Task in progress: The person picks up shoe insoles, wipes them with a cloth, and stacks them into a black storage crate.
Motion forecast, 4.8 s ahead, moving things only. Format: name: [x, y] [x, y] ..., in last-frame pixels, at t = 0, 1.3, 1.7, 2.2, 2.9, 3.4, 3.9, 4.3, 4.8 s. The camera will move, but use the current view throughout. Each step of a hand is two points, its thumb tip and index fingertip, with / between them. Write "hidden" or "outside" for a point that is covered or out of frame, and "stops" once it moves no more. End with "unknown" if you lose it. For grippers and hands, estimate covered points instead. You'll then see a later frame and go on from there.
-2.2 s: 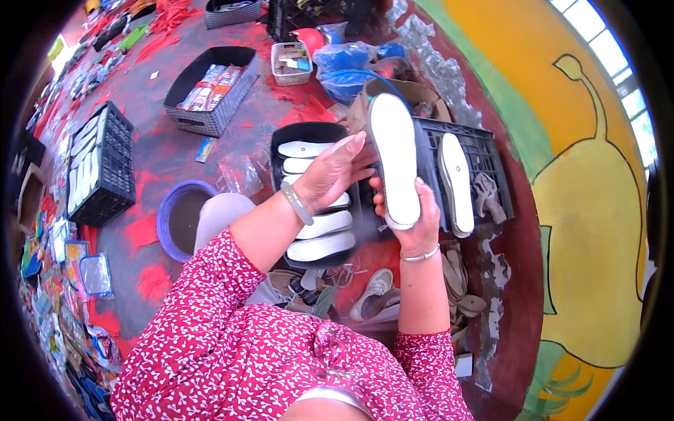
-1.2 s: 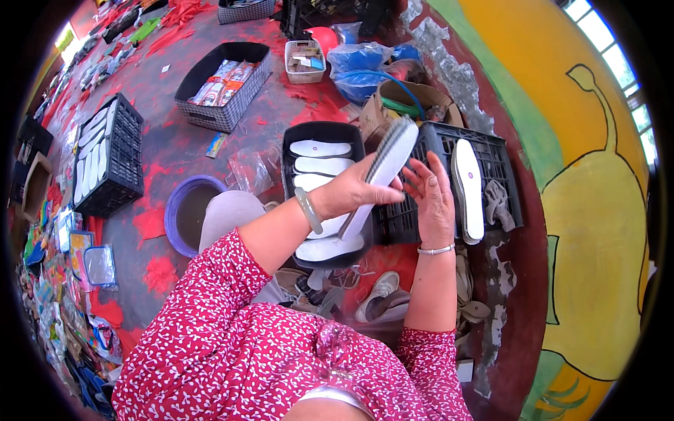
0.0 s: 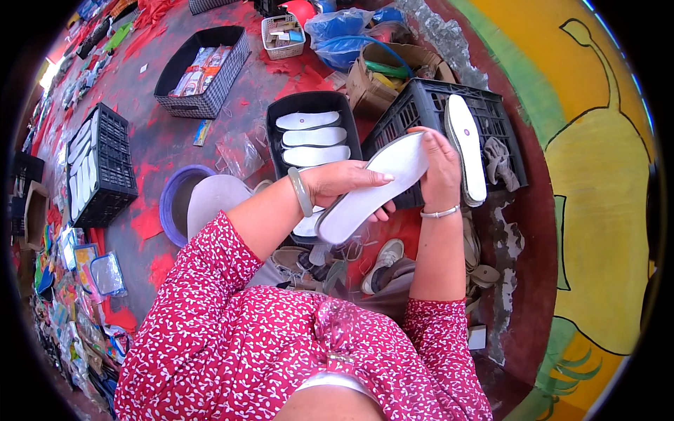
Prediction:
stack of white insoles: [375, 186] [384, 148] [389, 192] [378, 158] [371, 148] [345, 110] [381, 173] [356, 138] [317, 110]
grey cloth: [499, 163] [499, 163] [499, 163] [501, 162] [415, 112] [343, 155] [443, 139] [374, 138] [318, 170]
left hand: [387, 181]/[394, 192] [348, 121]/[349, 119] [371, 204]/[378, 189] [380, 153]/[388, 137] [379, 141]/[387, 116] [345, 104]/[352, 83] [390, 163]/[403, 132] [364, 123]/[370, 98] [315, 90]/[318, 74]
right hand: [428, 133]/[412, 131] [439, 164]/[431, 154] [409, 192]/[404, 181] [502, 165]/[508, 171] [407, 116]/[421, 104] [341, 181]/[351, 153] [456, 125]/[467, 120] [378, 146]/[381, 134] [324, 203]/[318, 186]

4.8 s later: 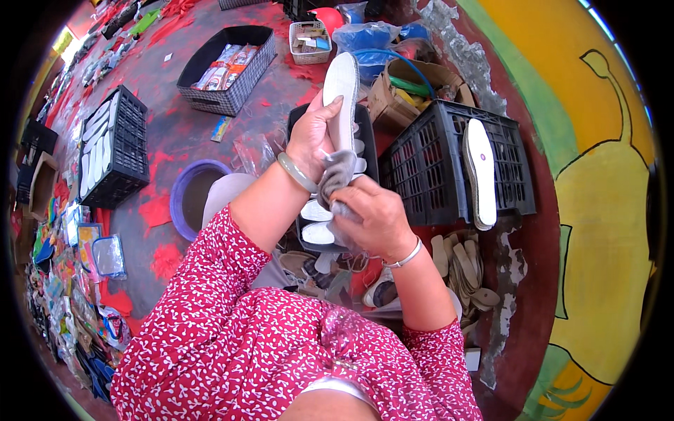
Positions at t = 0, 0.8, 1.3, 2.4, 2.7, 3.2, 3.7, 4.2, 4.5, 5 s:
stack of white insoles: [341, 121] [401, 171] [403, 191] [395, 163] [395, 166] [402, 163] [376, 130] [408, 170] [405, 92] [345, 110]
grey cloth: [339, 181] [412, 179] [503, 187] [431, 157] [420, 159] [488, 171] [467, 183] [443, 204] [424, 183] [414, 164]
left hand: [342, 102]/[346, 86] [406, 168]/[415, 134] [393, 199]/[414, 173] [376, 170]/[392, 161] [378, 170]/[394, 164] [386, 173]/[394, 161] [372, 129]/[374, 119] [384, 165]/[391, 145] [367, 122]/[372, 118] [338, 90]/[345, 82]
right hand: [342, 213]/[338, 196] [425, 163]/[439, 158] [523, 179]/[524, 156] [432, 162]/[437, 147] [416, 166]/[418, 150] [517, 166]/[514, 149] [494, 162]/[487, 149] [446, 176]/[447, 162] [458, 155]/[463, 146] [440, 166]/[442, 139]

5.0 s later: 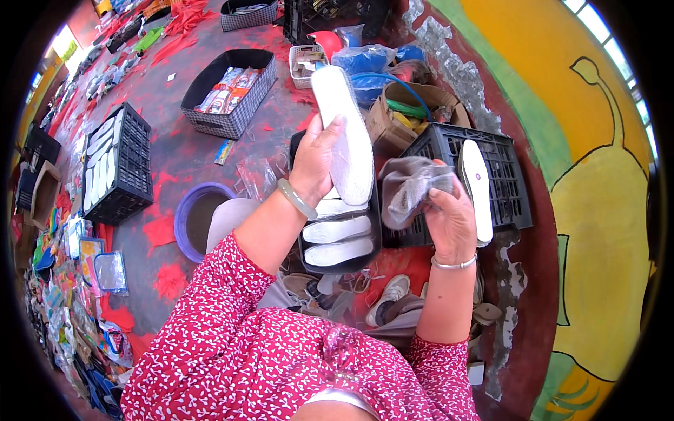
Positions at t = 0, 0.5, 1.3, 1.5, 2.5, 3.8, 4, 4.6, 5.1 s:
stack of white insoles: [345, 137] [391, 194] [374, 162] [388, 205] [397, 181] [418, 200] [390, 196] [386, 176] [402, 178]
grey cloth: [411, 187] [430, 186] [381, 201] [433, 193] [423, 174] [463, 174] [534, 207] [506, 206] [506, 206]
left hand: [339, 118]/[345, 109] [398, 185]/[407, 175] [377, 152]/[389, 147] [397, 196]/[409, 188] [378, 195]/[387, 180] [387, 201]/[402, 186] [393, 195]/[402, 179] [393, 171]/[394, 146] [400, 182]/[402, 160]
right hand: [435, 188]/[437, 162] [432, 190]/[435, 171] [389, 213]/[383, 194] [444, 188]/[446, 170] [425, 187]/[420, 171] [486, 189]/[490, 168] [547, 206]/[556, 200] [393, 178]/[406, 156] [420, 179]/[416, 168]

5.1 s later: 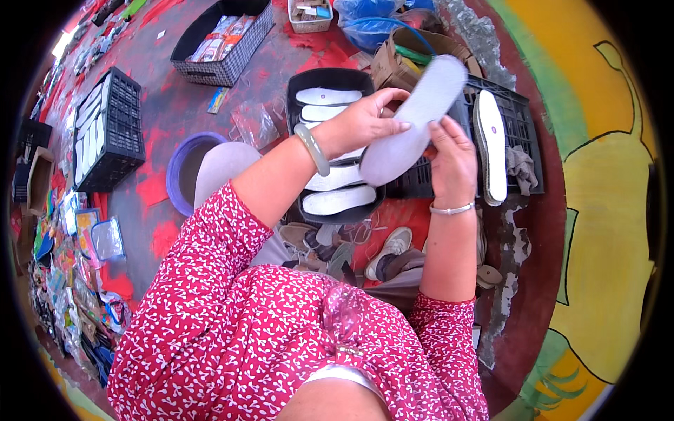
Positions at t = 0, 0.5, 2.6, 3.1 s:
stack of white insoles: [414, 121] [366, 115] [357, 173] [357, 177]
left hand: [411, 124]/[413, 101] [355, 105]/[349, 102] [335, 117]/[332, 115] [346, 117]/[347, 112]
right hand: [433, 123]/[429, 112] [420, 138]/[438, 100] [341, 181]/[337, 168] [327, 184]/[332, 182]

